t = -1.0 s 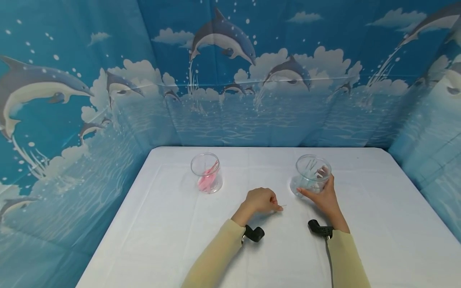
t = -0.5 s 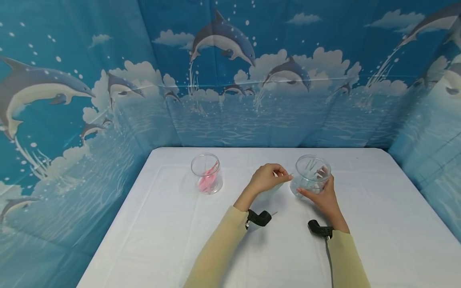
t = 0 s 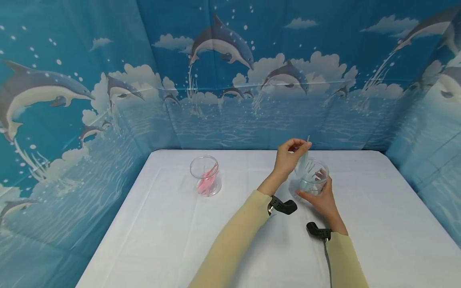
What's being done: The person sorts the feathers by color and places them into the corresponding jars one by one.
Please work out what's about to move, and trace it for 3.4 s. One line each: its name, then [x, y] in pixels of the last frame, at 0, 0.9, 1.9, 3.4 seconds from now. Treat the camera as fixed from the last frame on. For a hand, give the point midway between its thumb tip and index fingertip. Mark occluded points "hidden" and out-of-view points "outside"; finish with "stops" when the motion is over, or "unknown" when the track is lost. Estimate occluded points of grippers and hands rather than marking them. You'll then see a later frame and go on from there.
light blue feather: hidden hidden [268, 218] [305, 167]
left hand: [315, 145] [318, 144] [278, 220] [314, 152]

